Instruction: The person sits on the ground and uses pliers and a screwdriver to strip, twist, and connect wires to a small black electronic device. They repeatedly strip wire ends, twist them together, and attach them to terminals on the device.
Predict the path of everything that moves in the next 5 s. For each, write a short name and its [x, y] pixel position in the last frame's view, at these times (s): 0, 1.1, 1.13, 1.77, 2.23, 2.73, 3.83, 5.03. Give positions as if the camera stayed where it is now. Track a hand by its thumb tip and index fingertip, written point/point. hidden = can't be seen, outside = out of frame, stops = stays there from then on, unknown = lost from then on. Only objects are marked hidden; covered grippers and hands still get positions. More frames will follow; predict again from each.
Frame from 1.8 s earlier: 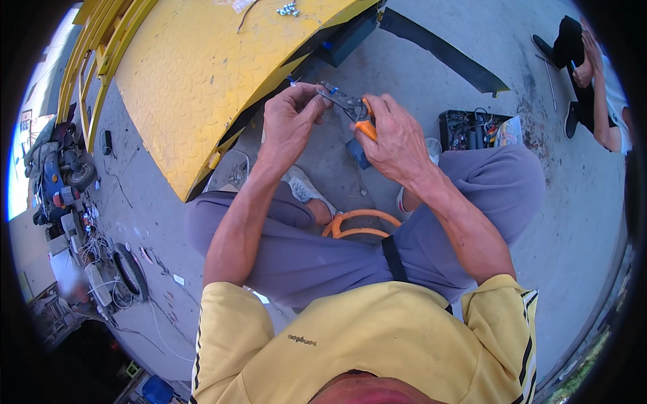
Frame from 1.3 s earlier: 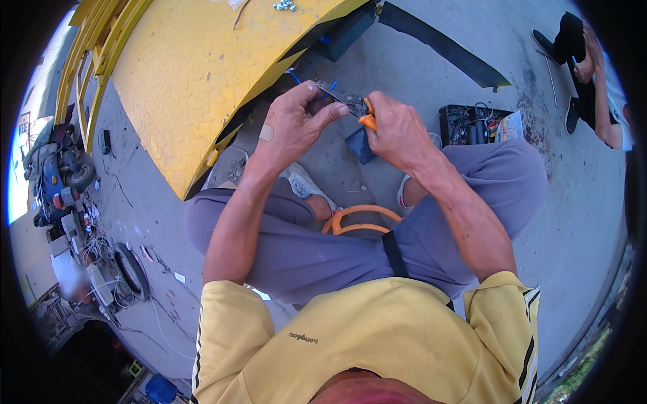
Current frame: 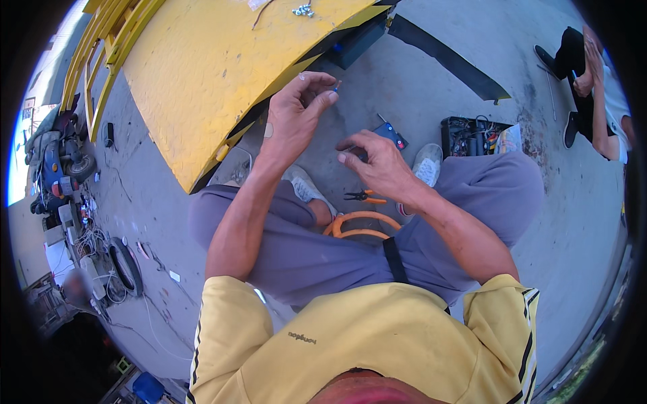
blue insulated wire: [336, 89] [336, 90] [335, 89] hidden hidden hidden [318, 84] [318, 88]
left hand: [334, 97]/[331, 82] [335, 97]/[332, 80] [334, 96]/[329, 78] [316, 84]/[315, 76] [316, 82]/[316, 76] [316, 82]/[317, 76] [308, 79]/[310, 71] [311, 86]/[313, 87]
right hand: [342, 158]/[341, 150] [346, 89]/[339, 88] [343, 90]/[337, 88] [327, 88]/[324, 85] [325, 87]/[323, 83] [326, 85]/[321, 84] [328, 78]/[323, 81] [325, 88]/[324, 90]

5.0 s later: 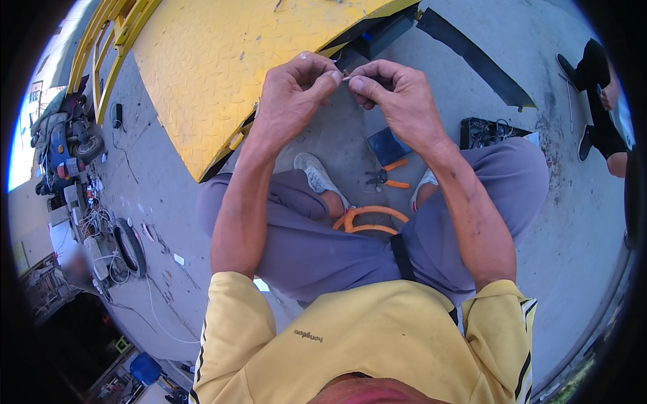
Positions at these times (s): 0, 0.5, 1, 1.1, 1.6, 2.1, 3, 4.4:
left hand: [337, 75]/[338, 77] [337, 72]/[339, 73] [342, 74]/[342, 75] [345, 75]/[344, 75] [345, 73]/[346, 73] [347, 79]/[344, 74] [330, 90]/[330, 85] [342, 86]/[340, 75]
right hand: [353, 80]/[350, 81] [352, 83]/[352, 84] [353, 78]/[352, 80] [353, 78]/[352, 81] [355, 77]/[349, 79] [355, 76]/[349, 77] [354, 94]/[354, 87] [355, 84]/[350, 81]

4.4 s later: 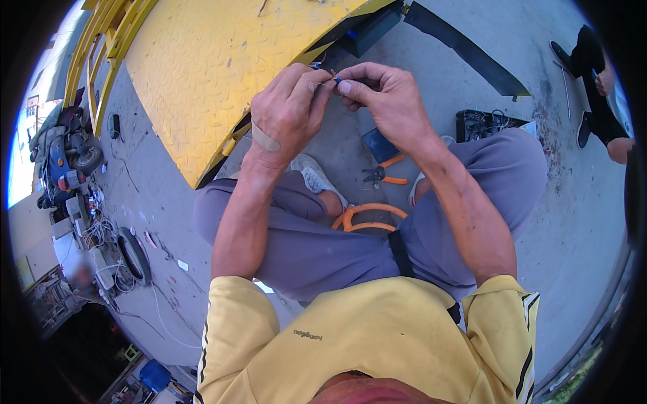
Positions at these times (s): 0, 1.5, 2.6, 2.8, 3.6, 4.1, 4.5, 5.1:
blue insulated wire: [337, 80] [340, 75] [332, 75] [329, 74] [327, 69] stops
small silver terminal connector: hidden hidden hidden hidden [313, 57] [323, 66] [327, 64] [328, 71]
left hand: [329, 87]/[326, 75] [333, 76]/[331, 82] [296, 3]/outside [291, 3]/outside [317, 62]/[308, 54] [320, 72]/[313, 65] [324, 69]/[320, 62] [323, 74]/[319, 66]
right hand: [342, 83]/[337, 81] [346, 78]/[341, 75] [350, 74]/[343, 72] [348, 73]/[343, 71] [339, 63]/[337, 65] [337, 67]/[338, 67] [337, 69]/[339, 69] [341, 73]/[339, 65]

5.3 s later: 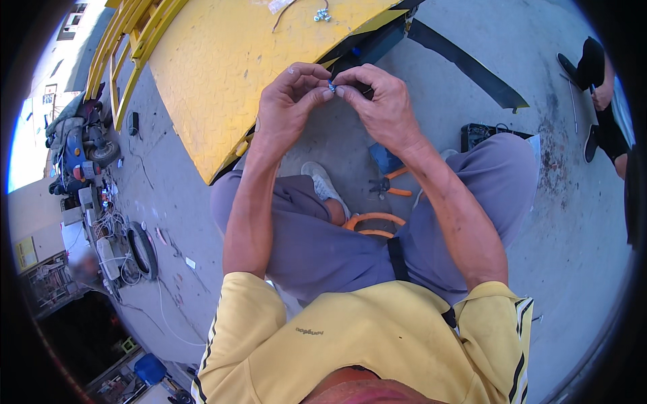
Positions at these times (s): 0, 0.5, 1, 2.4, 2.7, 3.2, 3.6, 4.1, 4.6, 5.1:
left hand: [330, 90]/[326, 77] [327, 100]/[326, 93] [333, 98]/[332, 84] [331, 94]/[329, 82] [331, 90]/[329, 80] [331, 92]/[332, 82] [333, 91]/[332, 83] [335, 91]/[334, 85] [333, 89]/[329, 86] [332, 90]/[331, 74]

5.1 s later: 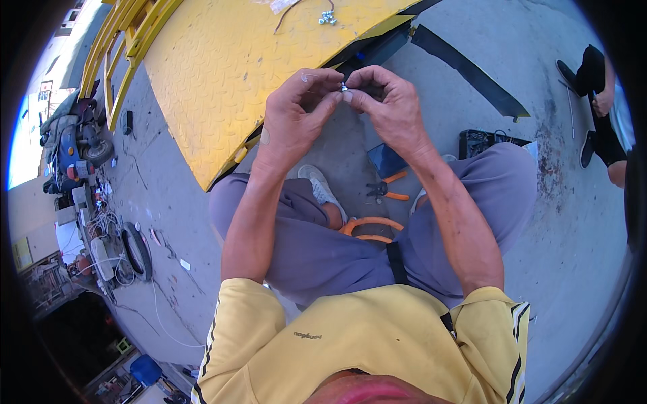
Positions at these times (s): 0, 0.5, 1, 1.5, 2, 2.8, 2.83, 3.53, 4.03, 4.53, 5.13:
orange-handled wire stripper pliers: [386, 189] [386, 189] [386, 189] [386, 189] [386, 189] [387, 189] [385, 188] [404, 111] [379, 102] [381, 104] [384, 105]
blue insulated wire: [346, 81] [347, 84] [348, 87] [349, 90] [376, 89] [358, 91] [354, 90] [349, 78] [344, 79] [351, 85] [355, 85]
small silver terminal connector: [344, 88] [344, 91] [316, 70] [293, 55] stops
left hand: [335, 97]/[335, 79] [335, 96]/[336, 84] [335, 97]/[332, 89] [287, 58]/[286, 49] [367, 94]/[365, 84] [350, 99]/[350, 96] [349, 98]/[348, 95] [344, 81]/[349, 79] [337, 84]/[343, 81] [345, 89]/[349, 84] [350, 91]/[352, 87]
right hand: [346, 93]/[348, 87] [346, 95]/[345, 89] [349, 99]/[348, 90] [377, 76]/[372, 76] [391, 75]/[388, 78] [390, 200]/[394, 191] [389, 200]/[393, 192] [406, 126]/[395, 123] [386, 128]/[395, 90] [384, 129]/[393, 93] [393, 124]/[396, 102]

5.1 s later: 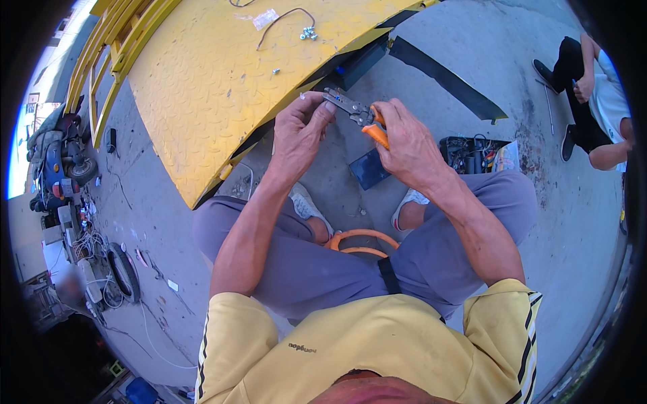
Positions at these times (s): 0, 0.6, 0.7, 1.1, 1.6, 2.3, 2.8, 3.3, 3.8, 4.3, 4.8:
orange-handled wire stripper pliers: [365, 117] [364, 120] [361, 120] [401, 112] [415, 130] [430, 150] stops
blue insulated wire: [337, 99] [331, 104] [328, 103] [332, 97] [333, 93] [317, 98] [312, 101] [334, 91] [333, 94] [329, 92] [327, 95]
left hand: [332, 105]/[334, 101] [347, 113]/[331, 116] [345, 112]/[327, 118] [338, 107]/[331, 112] [330, 101]/[332, 93] [315, 94]/[314, 90] [304, 94]/[305, 94] [326, 89]/[325, 85] [325, 91]/[324, 87] stops
right hand: [375, 136]/[377, 113] [375, 136]/[376, 120] [370, 137]/[373, 119] [399, 132]/[417, 114] [395, 126]/[404, 103] [323, 104]/[317, 98] [319, 105]/[322, 102] [332, 97]/[330, 97] stops

